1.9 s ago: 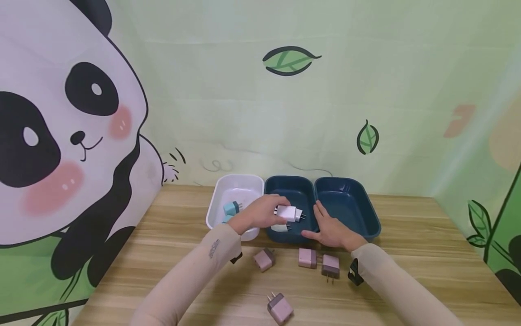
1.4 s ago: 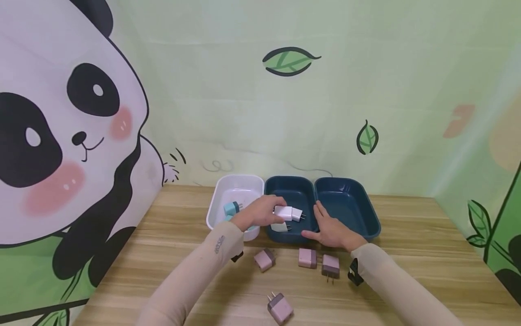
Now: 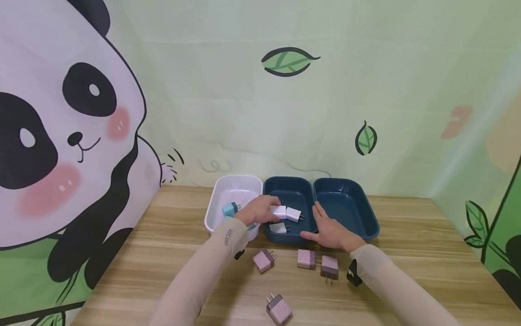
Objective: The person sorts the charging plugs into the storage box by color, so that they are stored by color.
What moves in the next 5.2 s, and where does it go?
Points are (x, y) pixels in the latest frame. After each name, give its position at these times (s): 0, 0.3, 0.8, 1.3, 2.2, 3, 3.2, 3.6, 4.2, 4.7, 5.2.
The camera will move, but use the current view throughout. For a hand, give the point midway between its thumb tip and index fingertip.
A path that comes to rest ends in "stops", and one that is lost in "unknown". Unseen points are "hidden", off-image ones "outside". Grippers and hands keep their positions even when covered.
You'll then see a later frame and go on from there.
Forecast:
pink charging plug: (263, 261) (263, 261) (263, 261) (263, 261) (263, 261) (264, 260) (263, 261) (263, 262) (267, 259) (273, 258) (288, 251)
left hand: (277, 209) (276, 209) (275, 206) (275, 213) (268, 248) (264, 255) (263, 256) (263, 255) (268, 253) (274, 251) (288, 245)

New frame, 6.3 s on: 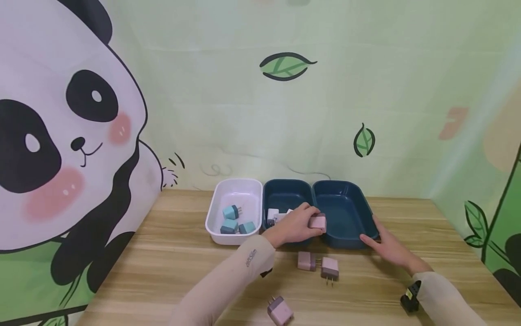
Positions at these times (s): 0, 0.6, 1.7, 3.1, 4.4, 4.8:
pink charging plug: (317, 223) (323, 222) (327, 219) (330, 222) (335, 227) (335, 227)
left hand: (315, 218) (319, 217) (324, 214) (325, 216) (303, 251) (294, 273)

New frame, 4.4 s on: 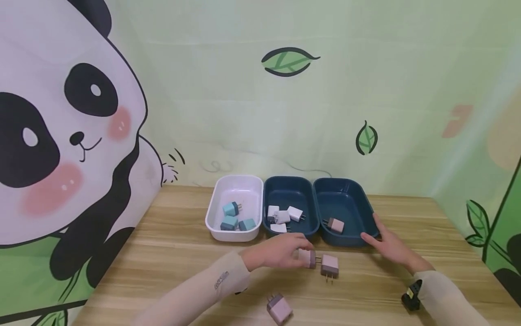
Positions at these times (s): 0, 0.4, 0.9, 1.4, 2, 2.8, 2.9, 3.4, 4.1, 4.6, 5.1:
pink charging plug: (279, 309) (279, 309) (279, 309) (281, 308) (280, 308) (286, 300) (287, 298) (297, 282) (311, 261) (320, 243) (325, 230)
left hand: (304, 249) (295, 270) (284, 288) (281, 295) (279, 299) (284, 291) (286, 289) (296, 275) (309, 254) (317, 238) (321, 225)

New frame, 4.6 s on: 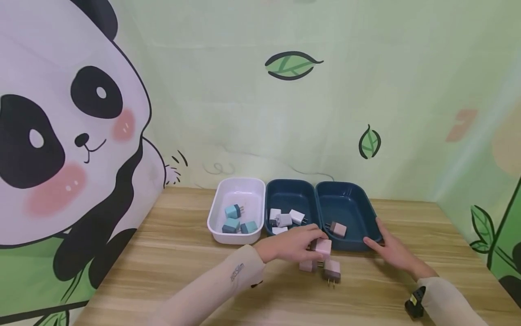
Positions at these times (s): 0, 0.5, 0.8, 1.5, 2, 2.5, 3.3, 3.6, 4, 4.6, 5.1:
pink charging plug: (322, 246) (327, 233) (332, 228) (337, 224) stops
left hand: (319, 241) (323, 229) (327, 223) (331, 220) (333, 221) (335, 221) (336, 223) (335, 222) (329, 224) (316, 242) (308, 253)

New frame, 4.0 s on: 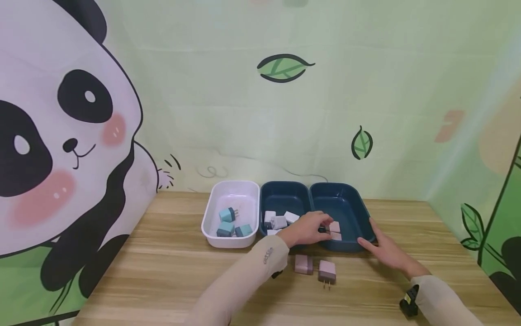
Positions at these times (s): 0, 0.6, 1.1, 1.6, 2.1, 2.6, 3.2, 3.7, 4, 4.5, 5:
pink charging plug: (304, 264) (304, 264) (305, 264) (304, 264) (304, 264) (305, 265) (304, 267) (305, 267) (308, 268) (316, 263) (319, 248)
left hand: (324, 225) (311, 244) (303, 254) (300, 256) (301, 257) (302, 257) (301, 259) (303, 258) (306, 260) (313, 254) (316, 241)

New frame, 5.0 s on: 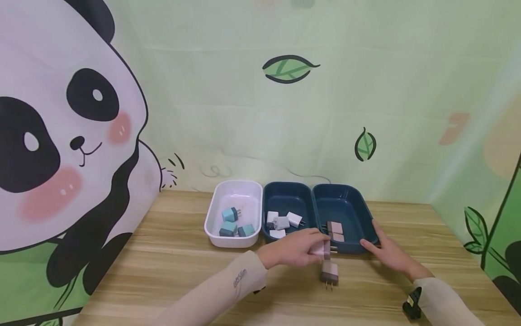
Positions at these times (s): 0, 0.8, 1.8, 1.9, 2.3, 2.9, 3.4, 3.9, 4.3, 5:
pink charging plug: (322, 249) (318, 233) (326, 223) (326, 223) (328, 222) (328, 219) (327, 215) stops
left hand: (319, 242) (315, 227) (323, 218) (323, 218) (323, 218) (323, 214) (323, 211) (321, 208) stops

